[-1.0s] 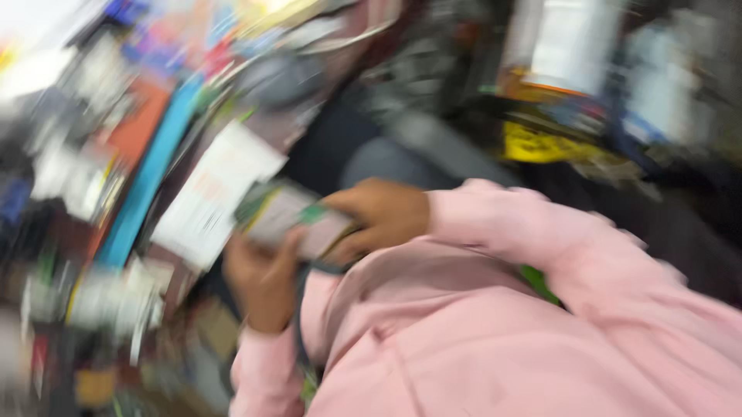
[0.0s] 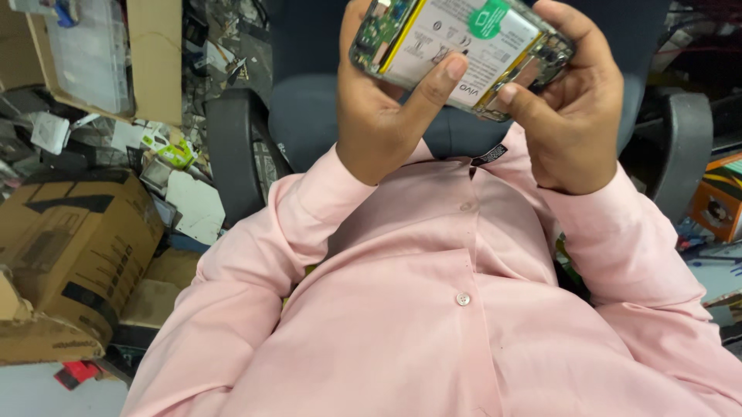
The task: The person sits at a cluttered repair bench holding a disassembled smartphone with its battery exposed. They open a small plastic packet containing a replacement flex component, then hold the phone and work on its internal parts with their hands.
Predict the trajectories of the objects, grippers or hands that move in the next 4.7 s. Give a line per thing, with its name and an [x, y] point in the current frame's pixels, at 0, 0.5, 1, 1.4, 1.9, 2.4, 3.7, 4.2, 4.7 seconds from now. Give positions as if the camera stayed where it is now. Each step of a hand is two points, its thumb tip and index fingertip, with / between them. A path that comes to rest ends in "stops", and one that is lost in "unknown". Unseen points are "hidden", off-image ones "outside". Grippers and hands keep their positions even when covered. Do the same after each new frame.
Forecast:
opened smartphone with exposed battery: [461, 49] [445, 66] outside outside outside stops
left hand: [456, 68]/[415, 22] [431, 106]/[396, 53] [409, 13]/outside outside [438, 1]/outside outside outside unknown
right hand: [502, 89]/[541, 10] [483, 98]/[512, 41] [525, 58]/outside [533, 21]/outside [677, 353]/[649, 342] [597, 320]/[603, 296] [370, 98]/[346, 74] [366, 102]/[344, 84] [371, 114]/[363, 103]

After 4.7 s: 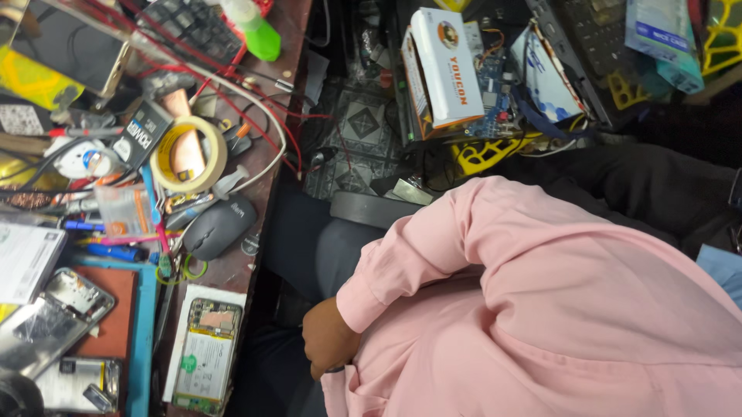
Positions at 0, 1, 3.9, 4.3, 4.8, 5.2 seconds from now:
left hand: [90, 383]/[46, 392] [310, 345]/[288, 327] outside [231, 400]/[221, 396] [220, 399]/[209, 395] unknown
right hand: [335, 368]/[329, 368] [299, 296]/[286, 293] [299, 300]/[293, 293] [300, 306]/[288, 299] stops

